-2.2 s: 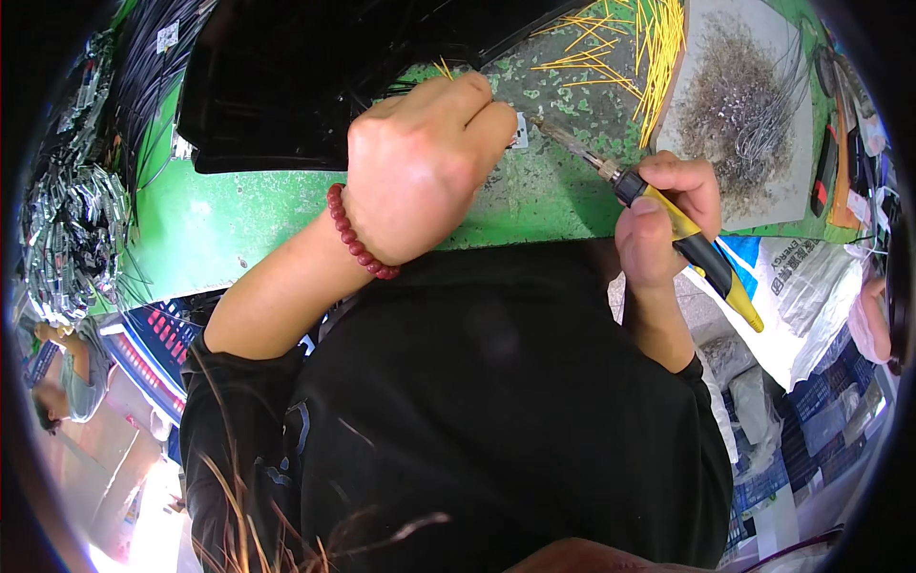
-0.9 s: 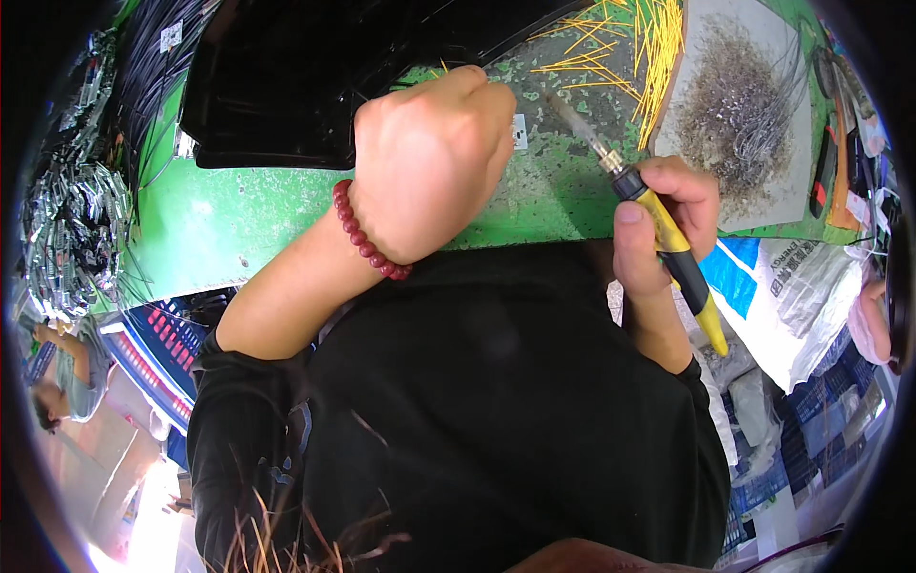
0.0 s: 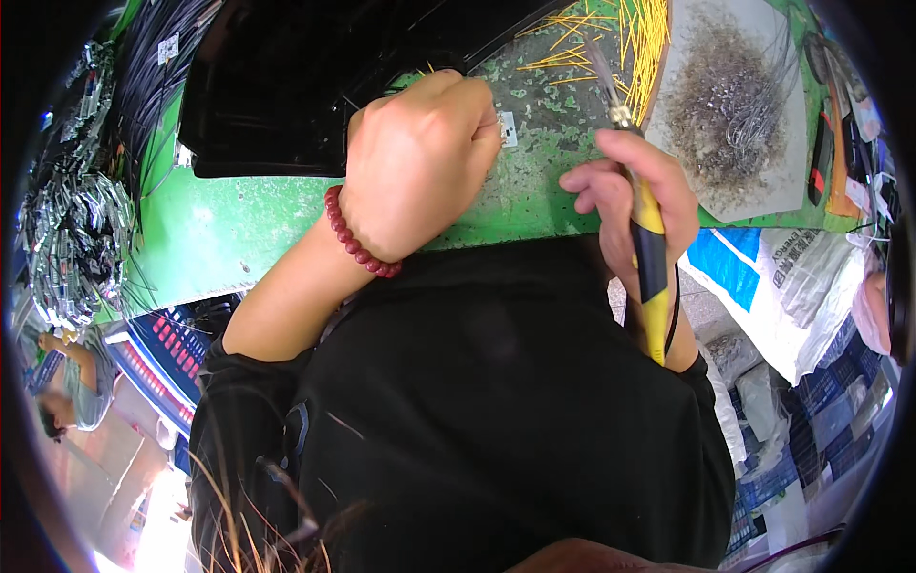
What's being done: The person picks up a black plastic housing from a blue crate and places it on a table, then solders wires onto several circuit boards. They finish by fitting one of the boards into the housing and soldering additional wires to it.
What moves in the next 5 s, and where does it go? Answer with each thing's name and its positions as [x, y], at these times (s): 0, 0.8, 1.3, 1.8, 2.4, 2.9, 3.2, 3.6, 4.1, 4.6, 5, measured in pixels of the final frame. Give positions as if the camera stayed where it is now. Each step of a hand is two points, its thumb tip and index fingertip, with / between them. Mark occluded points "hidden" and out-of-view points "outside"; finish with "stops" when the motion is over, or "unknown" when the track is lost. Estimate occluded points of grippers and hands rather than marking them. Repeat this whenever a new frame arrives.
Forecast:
yellow and black soldering iron: [643, 201] [544, 143] [530, 134] [631, 174] [650, 192] [660, 203] [647, 218] [635, 223] [652, 225] [639, 205] [596, 167]
left hand: [478, 122]/[471, 124] [482, 120]/[477, 116] [487, 121]/[483, 116] [481, 120]/[476, 121] [478, 121]/[469, 120] [480, 120]/[468, 123] [481, 115]/[467, 121] [482, 118]/[468, 124] [481, 119]/[467, 128] [483, 119]/[467, 123] [501, 131]/[487, 118]
right hand: [579, 177]/[599, 132] [514, 134]/[499, 91] [517, 130]/[494, 88] [582, 139]/[595, 107] [598, 171]/[609, 126] [620, 197]/[626, 110] [608, 201]/[616, 157] [590, 204]/[606, 174] [606, 211]/[631, 177] [589, 189]/[626, 140] [537, 143]/[554, 103]

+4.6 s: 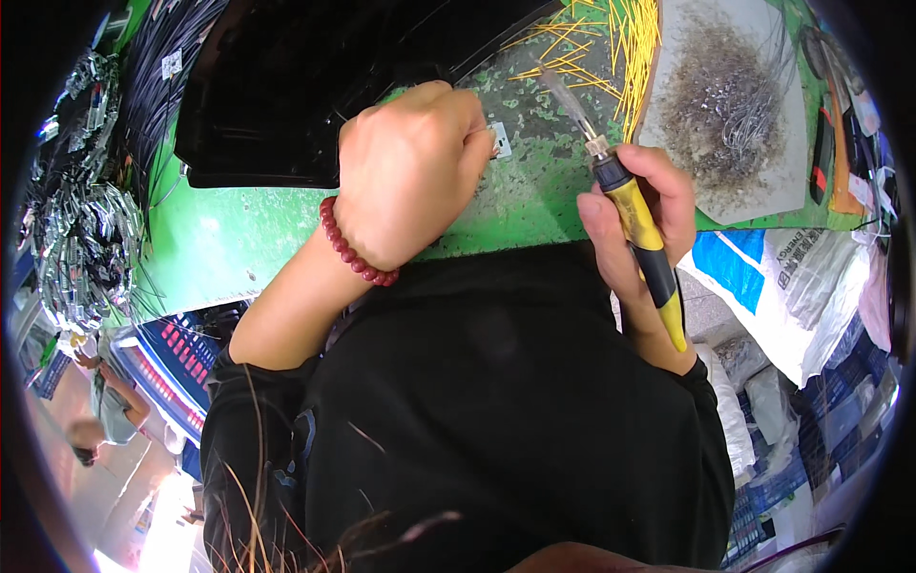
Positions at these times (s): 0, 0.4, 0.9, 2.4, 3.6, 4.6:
yellow and black soldering iron: [633, 212] [588, 176] [583, 169] [611, 170] [633, 185] [614, 201]
small white circuit board with wires: [498, 140] [514, 134] [523, 124] [518, 125] [521, 132] [521, 132]
left hand: [477, 132]/[461, 136] [494, 143]/[478, 131] [494, 137]/[491, 127] [489, 144]/[517, 122] [521, 177]/[510, 178] [515, 184]/[500, 176]
right hand: [582, 197]/[617, 148] [531, 154]/[544, 114] [547, 144]/[543, 124] [563, 131]/[563, 110] [549, 186]/[590, 120] [544, 185]/[575, 144]

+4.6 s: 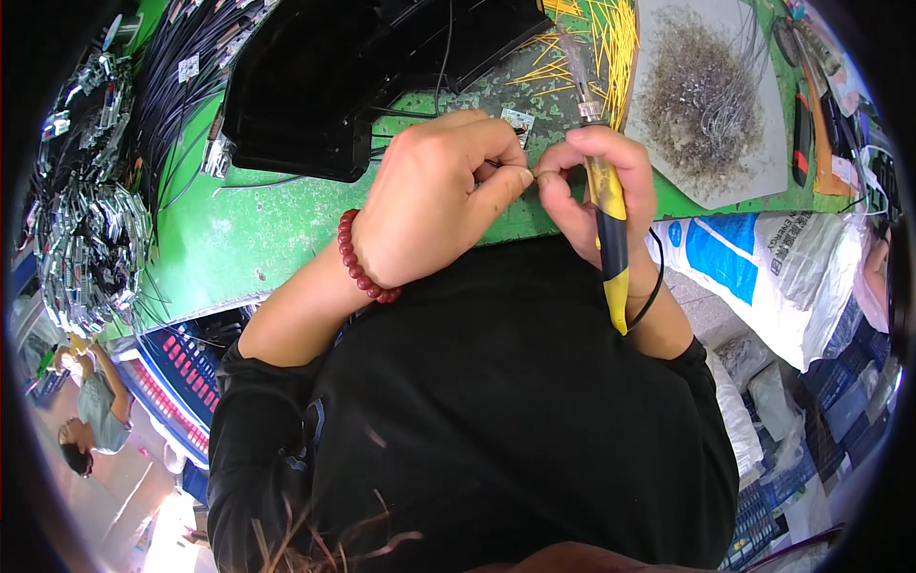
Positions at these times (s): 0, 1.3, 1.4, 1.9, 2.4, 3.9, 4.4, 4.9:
yellow and black soldering iron: [605, 183] [772, 256] [772, 253] [769, 249] [747, 245] [641, 225] [646, 221] [644, 190]
left hand: [515, 174]/[502, 168] [483, 142]/[482, 140] [484, 140]/[484, 138] [487, 142]/[482, 139] [499, 138]/[493, 140] stops
right hand: [541, 176]/[567, 133] [761, 227]/[769, 220] [759, 221]/[767, 215] [758, 220]/[764, 213] [739, 229]/[744, 212] [611, 219]/[630, 193] [618, 220]/[633, 191] [594, 170]/[601, 148]

